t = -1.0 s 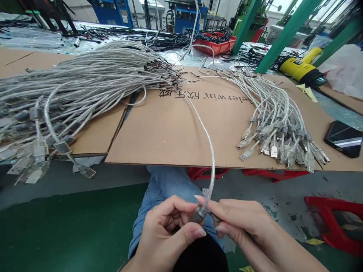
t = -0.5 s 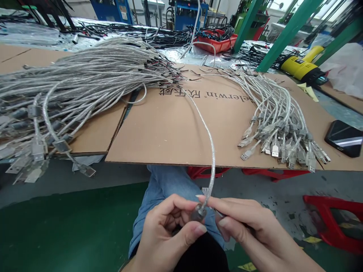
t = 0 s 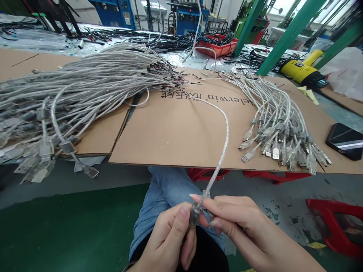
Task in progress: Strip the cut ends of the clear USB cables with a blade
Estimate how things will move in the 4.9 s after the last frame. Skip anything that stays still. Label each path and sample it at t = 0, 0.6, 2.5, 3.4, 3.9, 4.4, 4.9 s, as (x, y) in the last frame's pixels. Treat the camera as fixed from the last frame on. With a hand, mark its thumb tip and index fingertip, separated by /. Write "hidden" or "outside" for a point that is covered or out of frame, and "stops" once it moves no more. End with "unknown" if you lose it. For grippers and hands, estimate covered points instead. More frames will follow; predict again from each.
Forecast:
clear USB cable: (220, 165) (222, 166) (173, 215) (205, 215) (198, 207) (198, 208) (196, 211)
small dark-handled blade: (209, 216) (223, 214) (220, 217) (221, 180) (220, 211) (213, 213) hidden
left hand: (188, 203)/(199, 238) (189, 204)/(202, 234) (185, 184)/(190, 170) (210, 218)/(216, 209) (201, 205)/(194, 216) (201, 206)/(193, 215) (201, 211)/(190, 219)
right hand: (212, 214)/(188, 223) (213, 215)/(193, 205) (192, 225)/(184, 203) (201, 175)/(203, 190) (217, 216)/(191, 209) (213, 213)/(191, 229) (212, 212)/(193, 227)

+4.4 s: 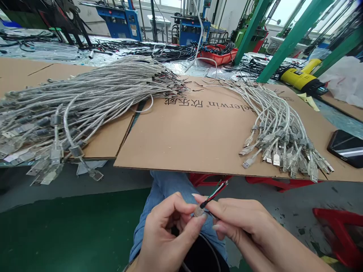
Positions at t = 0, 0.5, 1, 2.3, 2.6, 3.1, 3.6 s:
small dark-handled blade: (213, 217) hidden hidden hidden (212, 217) (224, 222) (240, 228)
left hand: (202, 211)/(194, 220) (202, 216)/(191, 224) (202, 216)/(192, 226) (204, 219)/(199, 230) (202, 214)/(198, 229) (204, 221)/(198, 235) (201, 211)/(194, 224)
right hand: (213, 217)/(192, 232) (213, 217)/(194, 231) (214, 217)/(191, 223) (219, 221)/(213, 243) (208, 220)/(196, 223) (214, 219)/(199, 237) (209, 216)/(204, 214)

